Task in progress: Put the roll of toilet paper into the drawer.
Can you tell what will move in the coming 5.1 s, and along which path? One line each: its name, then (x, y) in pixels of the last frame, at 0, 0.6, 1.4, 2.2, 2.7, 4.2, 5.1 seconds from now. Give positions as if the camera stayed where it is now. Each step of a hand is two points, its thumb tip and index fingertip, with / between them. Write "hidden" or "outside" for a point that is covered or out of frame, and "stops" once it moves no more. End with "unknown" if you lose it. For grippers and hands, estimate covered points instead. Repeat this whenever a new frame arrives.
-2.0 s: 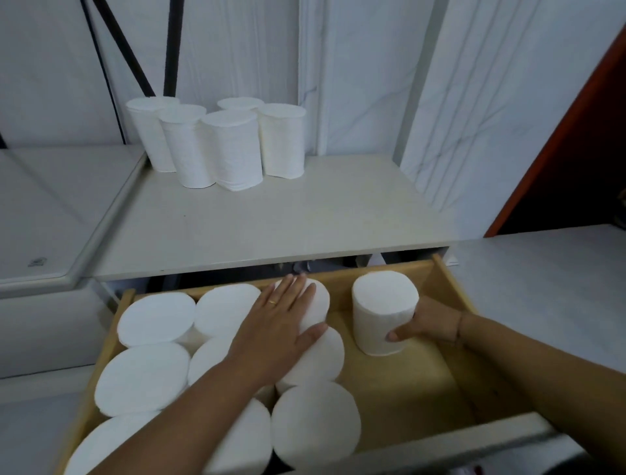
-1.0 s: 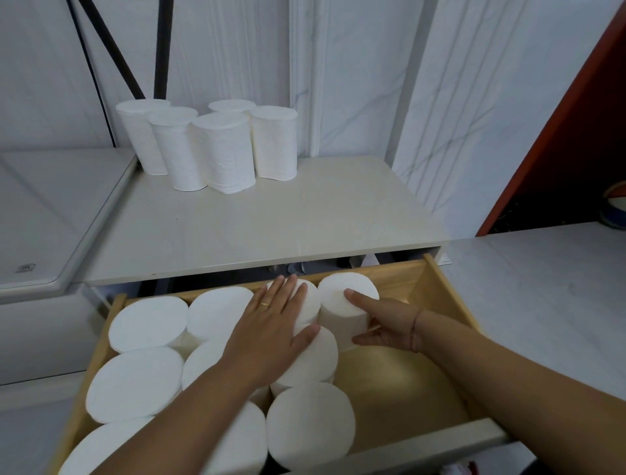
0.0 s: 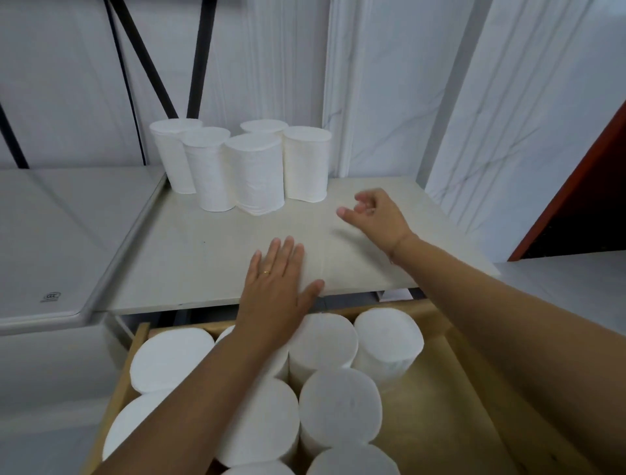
white toilet paper roll: (307, 164) (306, 164) (429, 243) (444, 388) (429, 413) (415, 403) (415, 403)
white toilet paper roll: (256, 173) (256, 173) (256, 173) (256, 173) (256, 173) (256, 173) (252, 200)
left hand: (319, 278)/(300, 237) (315, 273)/(299, 239) (321, 280)/(301, 244) (406, 390)/(389, 325) (405, 387)/(388, 324) (266, 290)/(249, 258) (267, 293)/(249, 263)
right hand: (336, 209)/(354, 198) (293, 163)/(326, 143) (429, 260)/(417, 214) (471, 426)/(434, 372) (440, 399)/(422, 386) (255, 198)/(295, 176) (234, 205)/(259, 174)

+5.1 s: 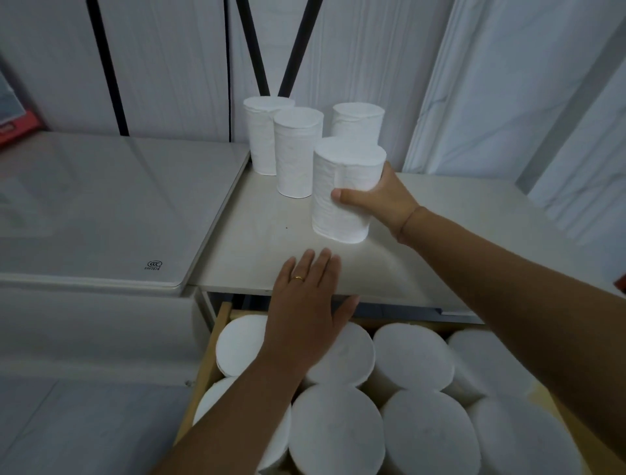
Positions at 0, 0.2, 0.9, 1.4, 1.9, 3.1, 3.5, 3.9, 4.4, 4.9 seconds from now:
white toilet paper roll: (345, 190) (398, 224) outside (594, 399) (559, 409) outside outside outside stops
left hand: (355, 293)/(333, 258) (353, 293)/(332, 257) outside/(624, 308) (604, 364)/(571, 327) (565, 391)/(538, 333) (535, 408)/(504, 339) (530, 412)/(502, 339) (475, 400)/(451, 325) (352, 271)/(327, 239) (348, 269)/(325, 246)
right hand: (329, 194)/(351, 163) (388, 233)/(391, 186) outside/(622, 327) outside/(585, 337) (563, 359)/(528, 346) outside outside (538, 406)/(552, 399) (315, 187)/(347, 163) (277, 160)/(316, 131)

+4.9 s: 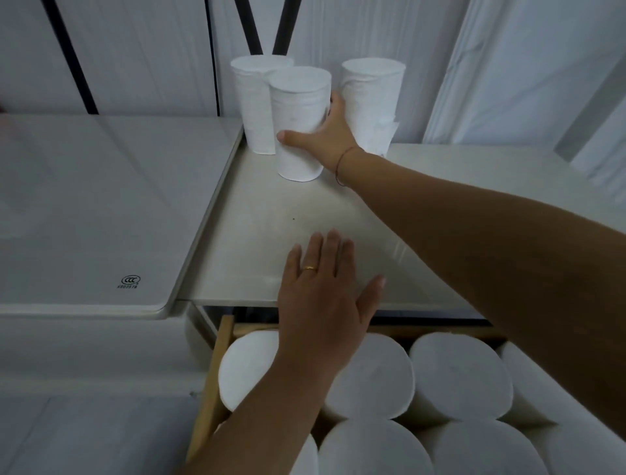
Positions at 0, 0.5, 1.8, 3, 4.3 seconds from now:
white toilet paper roll: (299, 123) (461, 203) outside hidden outside
white toilet paper roll: (372, 105) (372, 105) (372, 105) (372, 105) (408, 149)
left hand: (376, 270)/(343, 240) (386, 272)/(349, 241) outside/(597, 321) (366, 273)/(335, 230) (370, 262)/(349, 222)
right hand: (278, 134)/(323, 95) (428, 227)/(477, 161) outside (395, 173)/(444, 147) (378, 169)/(432, 136)

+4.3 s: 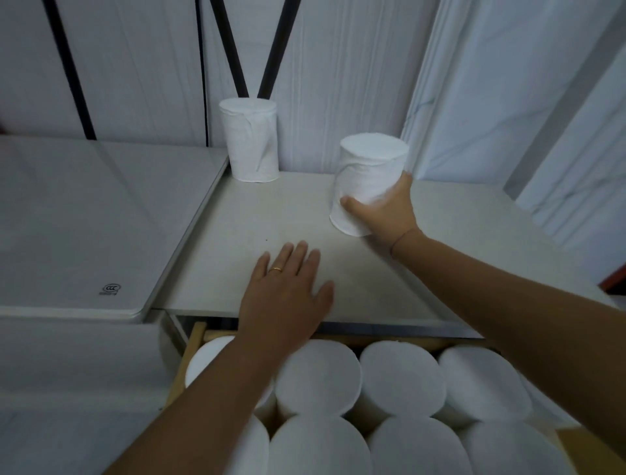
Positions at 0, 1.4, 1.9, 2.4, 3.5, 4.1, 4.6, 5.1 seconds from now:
white toilet paper roll: (367, 183) (595, 439) (550, 432) (542, 422) stops
white toilet paper roll: (250, 140) (250, 140) (250, 140) (250, 140) (249, 140) (270, 175) outside outside
left hand: (328, 279)/(315, 244) outside/(580, 371) (591, 433)/(564, 370) (414, 327)/(407, 278) (274, 249)/(255, 217) (275, 248)/(253, 224) (515, 306)/(463, 269) outside
right hand: (343, 199)/(390, 173) outside/(625, 394) (593, 431)/(578, 410) (477, 320)/(493, 283) (242, 145)/(275, 135) (263, 185)/(287, 155) outside/(549, 314) outside

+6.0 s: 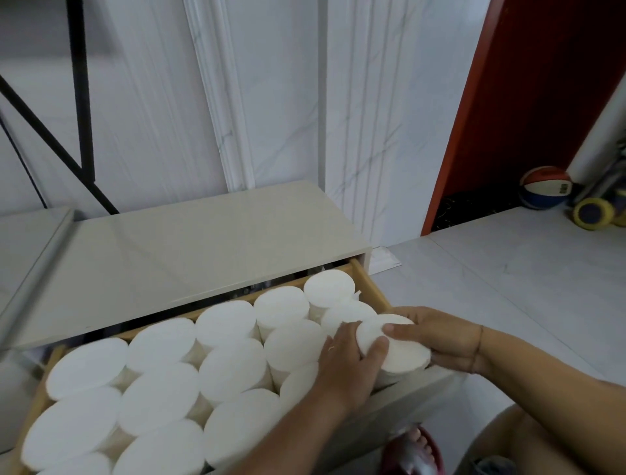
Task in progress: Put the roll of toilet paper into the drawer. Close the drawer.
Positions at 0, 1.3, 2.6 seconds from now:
white toilet paper roll: (393, 348) (375, 393) hidden
wooden drawer with pale front: (240, 382) (271, 390) (259, 324)
left hand: (385, 333)/(369, 315) outside/(215, 417) (207, 317)/(183, 277)
right hand: (383, 323)/(369, 322) (246, 449)/(263, 389) (223, 317)/(243, 261)

